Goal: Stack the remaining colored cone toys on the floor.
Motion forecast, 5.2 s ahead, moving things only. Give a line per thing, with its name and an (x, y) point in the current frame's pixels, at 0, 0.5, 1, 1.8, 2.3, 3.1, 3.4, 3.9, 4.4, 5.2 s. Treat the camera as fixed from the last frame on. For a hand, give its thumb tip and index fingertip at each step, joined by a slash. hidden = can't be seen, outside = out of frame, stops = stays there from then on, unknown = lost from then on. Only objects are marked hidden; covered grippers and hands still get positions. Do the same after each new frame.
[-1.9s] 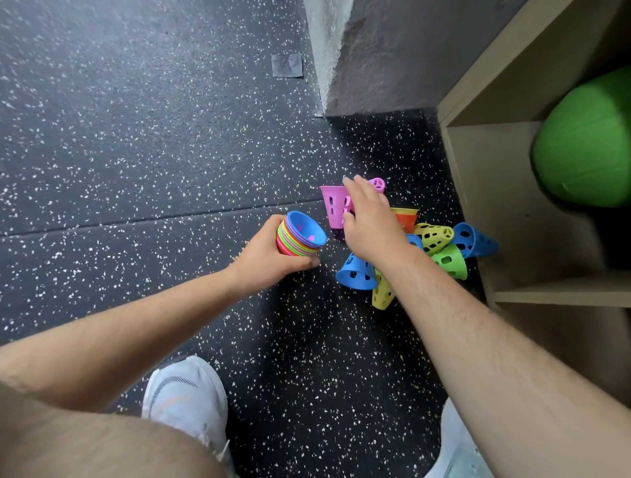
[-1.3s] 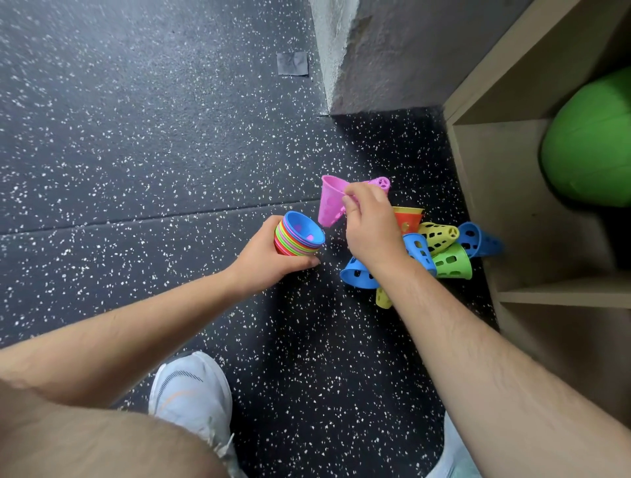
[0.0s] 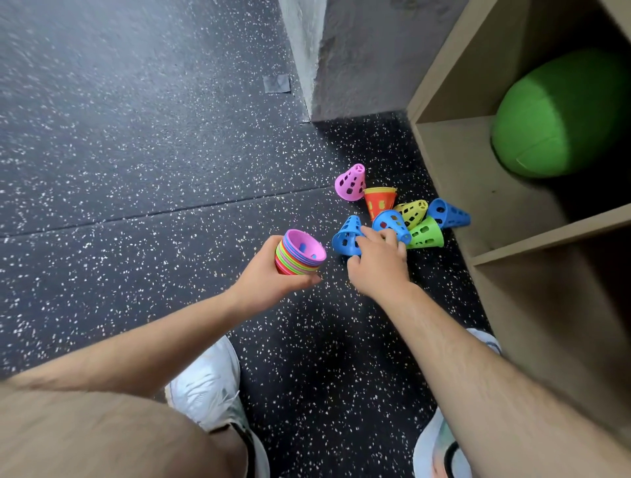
cone stack with red outer cone: (299, 254) (295, 257) (303, 258) (324, 256) (318, 236) (312, 210) (308, 212) (300, 214) (306, 225) (330, 246)
blue cone: (348, 237) (339, 218) (308, 246) (332, 248) (321, 224) hidden hidden hidden hidden hidden
yellow cone: (369, 252) (369, 252) (369, 252) (359, 264) (342, 207) (319, 199) (315, 201) (306, 203) hidden hidden
pink cone: (351, 183) (351, 183) (351, 183) (351, 183) (351, 183) (351, 183) (345, 183) (327, 203) (312, 212) (335, 232)
blue cone: (392, 225) (392, 225) (392, 225) (392, 225) (392, 225) (392, 225) (392, 225) (392, 225) (392, 225) (382, 246)
left hand: (316, 279)/(298, 247) (310, 281)/(294, 248) (316, 283)/(303, 252) (338, 283)/(323, 251) (338, 259)/(316, 231) (328, 232)/(309, 207) (324, 234)/(305, 210) (317, 236)/(296, 212) (321, 249)/(305, 224) (348, 276)/(329, 245)
right hand: (358, 256)/(357, 243) (342, 226)/(356, 227) (323, 255)/(314, 251) (362, 258)/(362, 254) (355, 210)/(352, 212) (354, 187)/(359, 163) (348, 184)/(350, 186) (338, 200)/(338, 201) (327, 217)/(320, 212) (385, 242)/(385, 231)

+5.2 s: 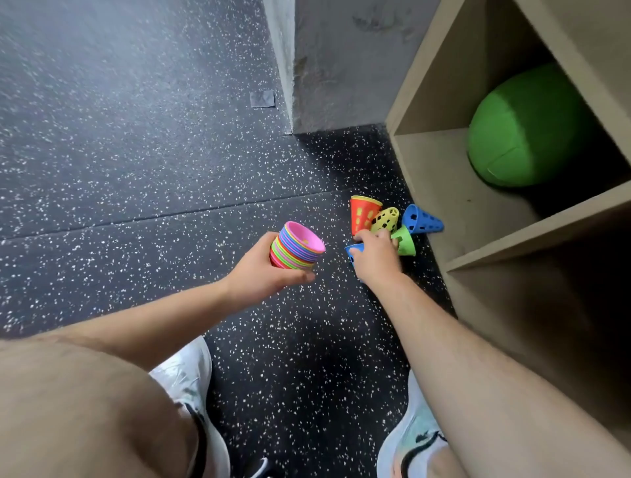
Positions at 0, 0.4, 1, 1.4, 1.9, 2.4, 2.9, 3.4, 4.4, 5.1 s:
cone stack with red outer cone: (294, 249) (289, 251) (325, 248) (356, 250) (355, 248) (335, 239) (317, 227) (317, 223) (341, 225) (352, 222)
blue cone: (355, 251) (341, 212) (335, 235) (365, 238) (364, 236) hidden hidden hidden hidden hidden
green cone: (403, 241) (403, 241) (403, 241) (394, 244) (396, 219) (339, 228) (326, 221) (326, 216) hidden hidden
red cone with yellow cone inside: (364, 213) (364, 213) (364, 213) (364, 213) (364, 213) (364, 213) (358, 218) (349, 181) (351, 218) hidden
yellow cone: (385, 220) (385, 220) (385, 220) (385, 220) (385, 220) (385, 220) hidden hidden (377, 225) (370, 199)
left hand: (310, 278)/(294, 249) (311, 278)/(291, 258) (343, 274)/(322, 251) (372, 273)/(352, 250) (369, 271)/(350, 250) (354, 260)/(333, 242) (334, 247)/(314, 232) (330, 244)/(314, 228) (352, 246)/(337, 226) (361, 246)/(349, 221)
right hand: (356, 248)/(357, 237) (364, 213)/(355, 214) (368, 236)/(361, 231) (403, 243)/(412, 238) (422, 224)/(417, 224) (360, 222)/(359, 216) (365, 213)/(369, 198) (363, 172)/(357, 176) (376, 227)/(383, 214) (369, 199)/(381, 198)

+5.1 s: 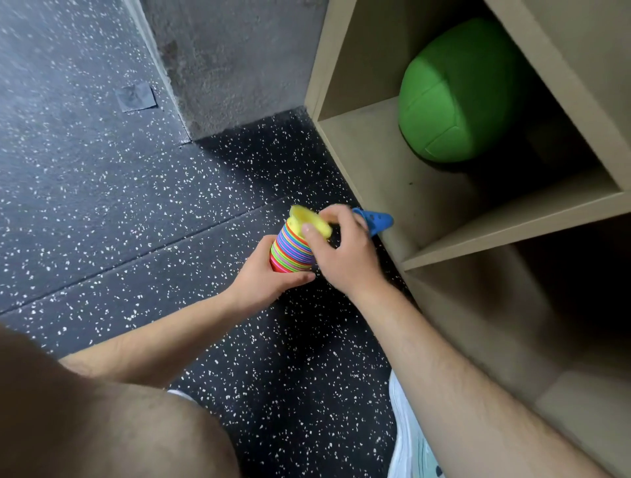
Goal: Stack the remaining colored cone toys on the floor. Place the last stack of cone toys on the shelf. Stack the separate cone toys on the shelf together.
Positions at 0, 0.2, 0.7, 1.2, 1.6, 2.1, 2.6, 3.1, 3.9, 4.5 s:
cone stack with red outer cone: (293, 249) (297, 243) (310, 244) (304, 253) (292, 225) hidden hidden hidden hidden hidden
blue cone: (373, 221) (373, 221) (360, 214) (342, 205) (312, 161) hidden hidden hidden hidden hidden
left hand: (311, 277)/(289, 247) (314, 272)/(293, 240) (322, 273)/(302, 244) (319, 283)/(296, 251) (339, 289)/(292, 224) unknown
right hand: (307, 228)/(321, 220) (327, 226)/(329, 217) (359, 232)/(373, 205) (335, 196)/(346, 192) (298, 154)/(304, 147) unknown

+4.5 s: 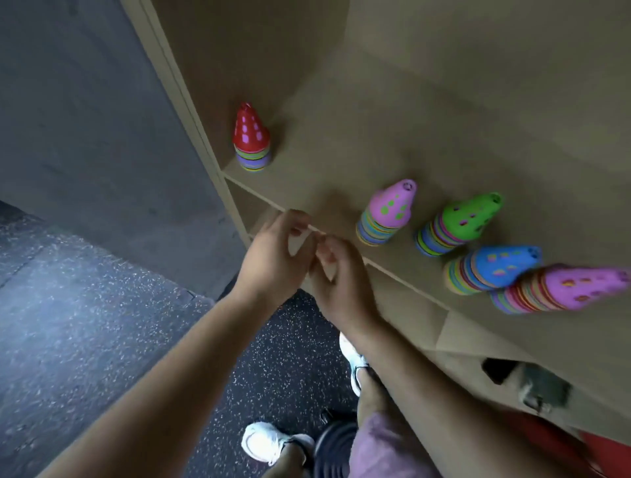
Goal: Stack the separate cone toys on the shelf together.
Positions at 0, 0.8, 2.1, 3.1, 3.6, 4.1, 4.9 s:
cone stack with green-spotted pink top: (386, 213) (402, 213) (275, 31) (245, 96) (247, 107) stops
cone stack with green top: (456, 225) (456, 225) (456, 225) (456, 225) (456, 225) (458, 236) (410, 204)
left hand: (312, 237)/(310, 226) (410, 220)/(421, 170) outside (233, 95)/(233, 33) (389, 148)/(387, 134) (480, 227)/(499, 210) (421, 186)/(419, 162)
right hand: (311, 258)/(318, 247) (372, 261)/(404, 247) (260, 107)/(279, 82) (258, 122)/(269, 114) (390, 165)/(388, 163) (435, 254)/(441, 253) (402, 234)/(423, 220)

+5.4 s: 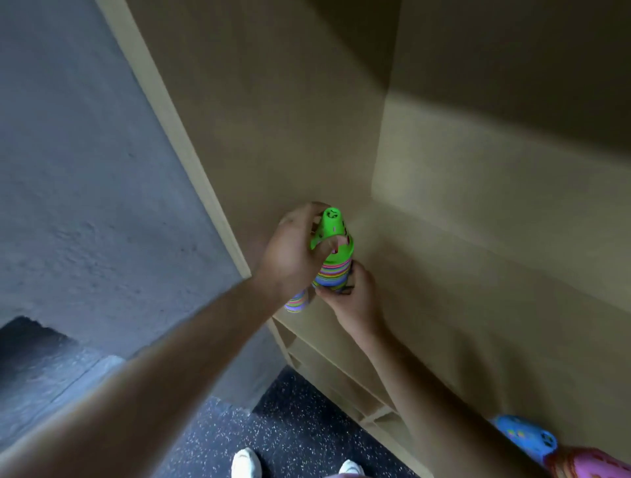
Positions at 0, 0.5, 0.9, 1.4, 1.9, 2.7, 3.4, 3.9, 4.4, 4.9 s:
cone stack with green top: (333, 250) (283, 232) (289, 246) (288, 258) stops
cone stack with blue top: (525, 437) (525, 437) (525, 437) (525, 437) (555, 465) (450, 369) (291, 169) (280, 136) (279, 202) (281, 212)
left hand: (346, 239)/(331, 217) (284, 222)/(272, 198) (283, 241)/(277, 203) (407, 336)/(405, 313) (547, 476)/(562, 449) (448, 366)/(443, 333) (296, 159)/(282, 125) (293, 126)/(280, 82) (282, 206)/(270, 162) (414, 289)/(412, 278)
right hand: (315, 288)/(329, 273) (276, 274)/(289, 260) (285, 278)/(301, 261) (409, 343)/(423, 331) (495, 473)/(512, 477) (417, 394)/(436, 374) (284, 218)/(302, 188) (271, 203)/(289, 168) (269, 243)/(291, 224) (411, 296)/(406, 292)

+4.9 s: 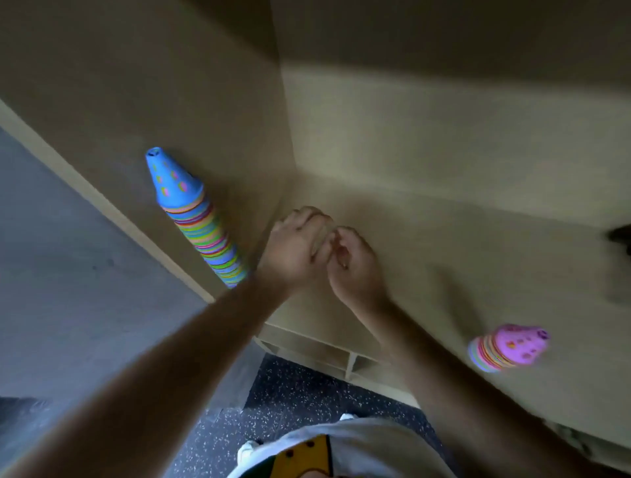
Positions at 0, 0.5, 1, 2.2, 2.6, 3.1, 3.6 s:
cone stack with orange-spotted pink top: (508, 348) (508, 348) (522, 357) (253, 161) (96, 50) (143, 134) (145, 131)
left hand: (330, 238)/(328, 229) (535, 322)/(533, 302) (503, 351)/(529, 342) (248, 125)/(231, 98) outside (113, 124)/(81, 65) (125, 133)/(83, 64)
right hand: (330, 245)/(326, 243) (579, 342)/(587, 327) (491, 366)/(515, 354) (253, 217)/(267, 180) (136, 153)/(140, 110) (156, 192)/(177, 164) (160, 201)/(185, 172)

